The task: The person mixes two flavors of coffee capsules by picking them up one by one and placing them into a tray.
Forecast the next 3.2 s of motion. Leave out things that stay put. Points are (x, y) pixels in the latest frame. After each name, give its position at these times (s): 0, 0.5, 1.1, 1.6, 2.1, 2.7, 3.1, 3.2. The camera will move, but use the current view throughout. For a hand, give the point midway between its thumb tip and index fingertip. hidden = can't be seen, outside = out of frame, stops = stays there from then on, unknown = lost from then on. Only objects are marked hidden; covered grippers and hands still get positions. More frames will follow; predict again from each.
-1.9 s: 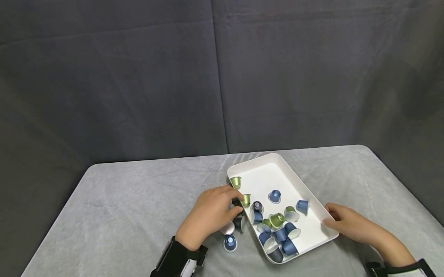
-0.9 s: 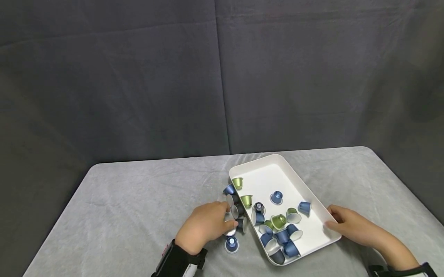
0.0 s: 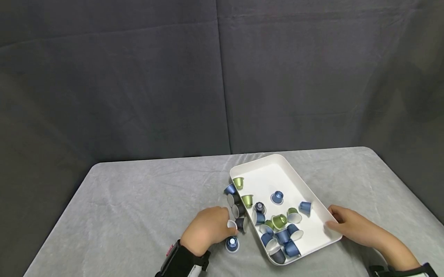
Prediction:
blue coffee capsule: (231, 226) (228, 227) (227, 217) (230, 204) (236, 199) (244, 197) (252, 200) (255, 201)
left hand: (232, 225) (226, 221) (226, 211) (229, 200) (238, 195) (246, 192) (253, 194) (256, 196)

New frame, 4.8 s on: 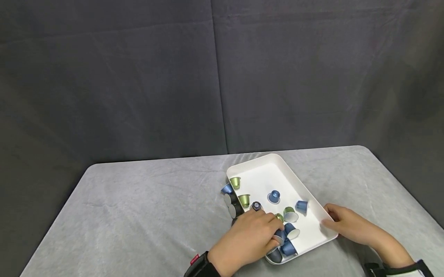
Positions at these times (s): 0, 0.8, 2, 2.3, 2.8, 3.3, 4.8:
left hand: (276, 229) (277, 233) (251, 203) (246, 197) (238, 189) (230, 186) (229, 189)

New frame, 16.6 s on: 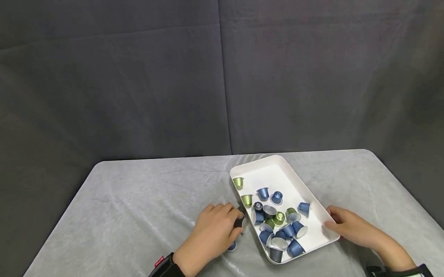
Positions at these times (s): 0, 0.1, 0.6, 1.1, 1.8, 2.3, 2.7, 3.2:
blue coffee capsule: (232, 246) (232, 246) (230, 248) (223, 256) (235, 243) (264, 234) (274, 222) (277, 223)
left hand: (242, 219) (240, 225) (232, 245) (224, 247) (238, 240) (264, 229) (273, 216) (275, 217)

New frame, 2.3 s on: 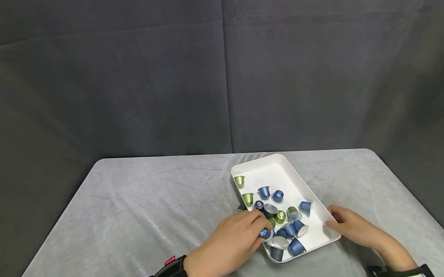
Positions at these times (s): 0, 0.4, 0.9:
blue coffee capsule: (265, 233) (275, 220) (278, 221)
left hand: (266, 227) (274, 215) (276, 216)

